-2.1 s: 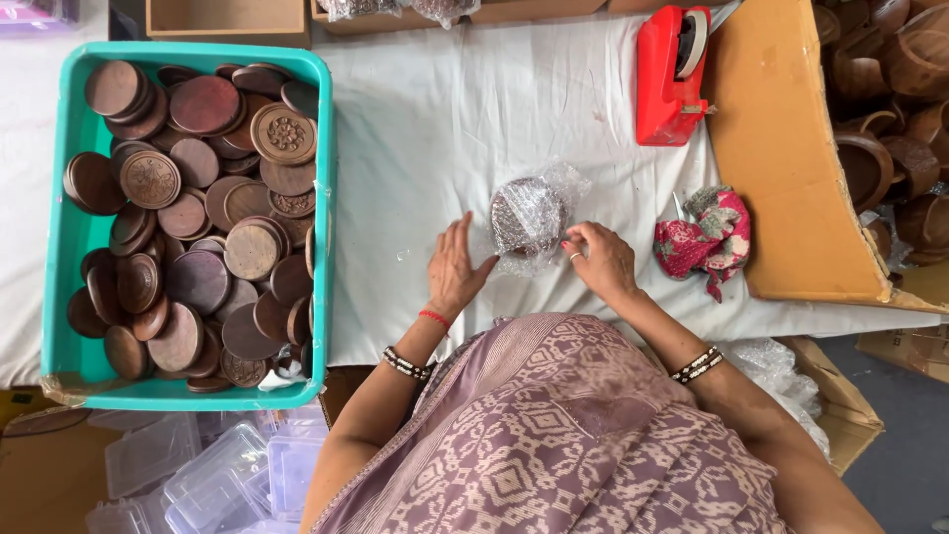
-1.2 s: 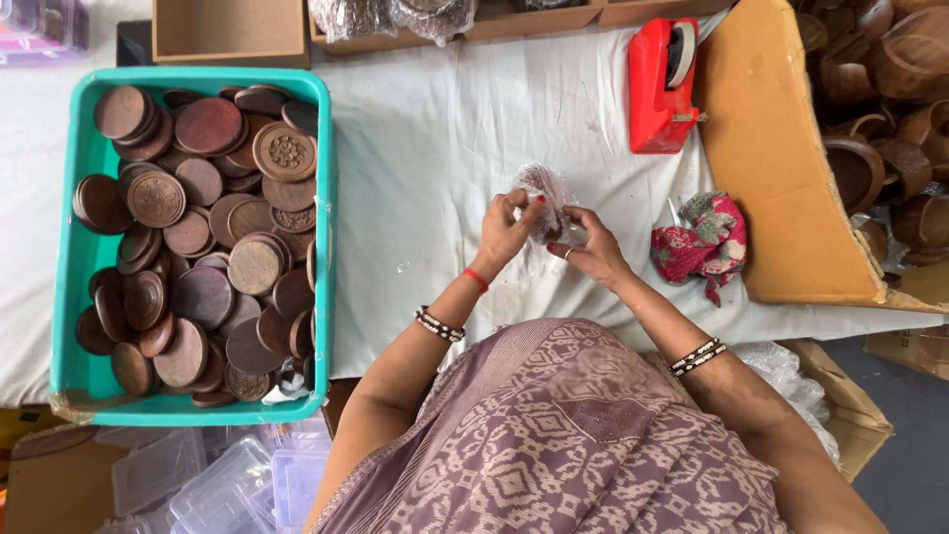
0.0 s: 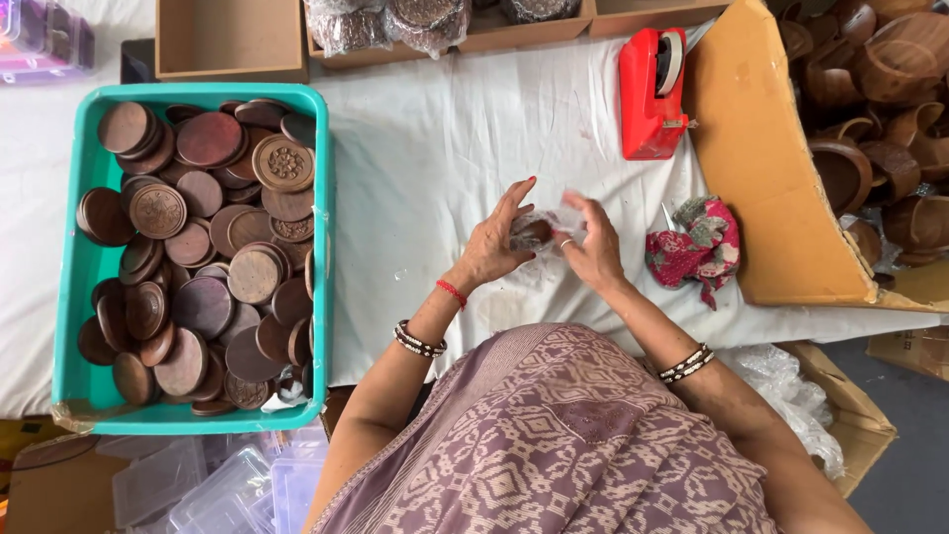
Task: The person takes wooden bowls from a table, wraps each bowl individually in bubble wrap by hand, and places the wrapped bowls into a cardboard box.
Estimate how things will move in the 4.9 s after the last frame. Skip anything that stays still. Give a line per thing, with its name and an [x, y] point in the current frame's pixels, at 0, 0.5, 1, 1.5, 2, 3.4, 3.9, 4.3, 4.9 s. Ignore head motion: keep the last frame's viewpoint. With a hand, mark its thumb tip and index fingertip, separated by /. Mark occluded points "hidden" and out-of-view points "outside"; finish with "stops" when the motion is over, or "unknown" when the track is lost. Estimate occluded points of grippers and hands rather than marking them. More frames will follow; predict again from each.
bubble-wrapped wooden bowl: [537, 233] [527, 236] [516, 232] [516, 231] [514, 232] [524, 224] stops
left hand: [532, 259]/[532, 180] [532, 245]/[533, 214] [504, 230]/[513, 219] [508, 245]/[518, 230] [496, 251]/[483, 220] [529, 239]/[511, 196] [528, 234]/[506, 201] stops
right hand: [562, 232]/[568, 199] [543, 243]/[541, 233] [532, 255]/[527, 242] [528, 252]/[525, 203] [537, 249]/[531, 205] [549, 243]/[531, 202] [643, 148]/[647, 132] [672, 107]/[678, 104] [677, 99]/[678, 103]

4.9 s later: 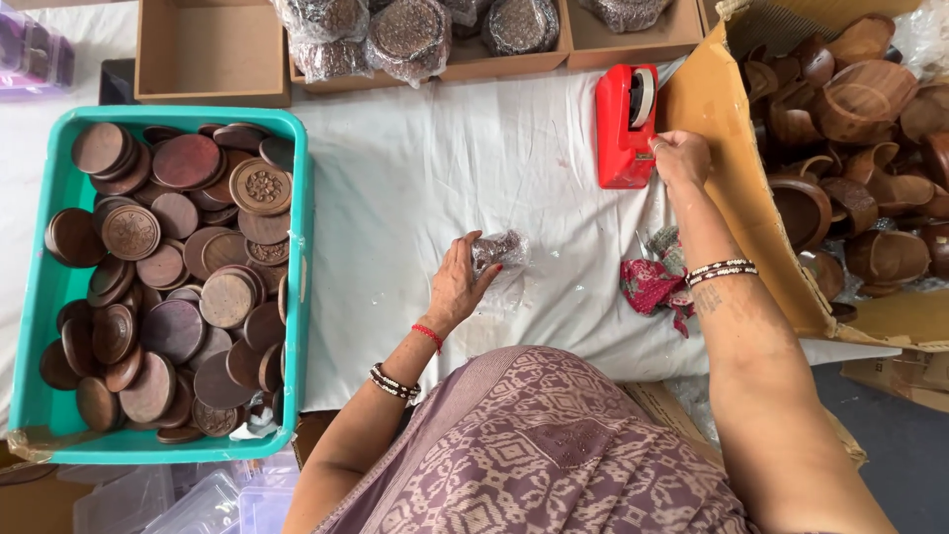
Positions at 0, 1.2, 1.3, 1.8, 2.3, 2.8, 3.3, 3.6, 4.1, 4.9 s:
bubble-wrapped wooden bowl: [497, 252] [494, 243] [495, 243] [491, 244] [497, 244] [499, 246] [499, 246] [504, 247] [495, 253] [520, 265]
left hand: [499, 266]/[477, 233] [498, 260]/[474, 228] [498, 258]/[473, 227] [497, 261]/[471, 225] [498, 267]/[492, 230] [499, 269]/[493, 231] [495, 266]/[490, 230] [498, 267]/[497, 232] [507, 275]/[477, 224] [525, 289]/[525, 238]
right hand: [651, 138]/[652, 142] [595, 216]/[594, 215] [562, 240]/[561, 240] [508, 259]/[507, 267] [509, 258]/[507, 267] [508, 261]/[508, 268] [510, 272]/[521, 276] [541, 263]/[547, 247] [508, 267]/[502, 233] [533, 259]/[532, 250]

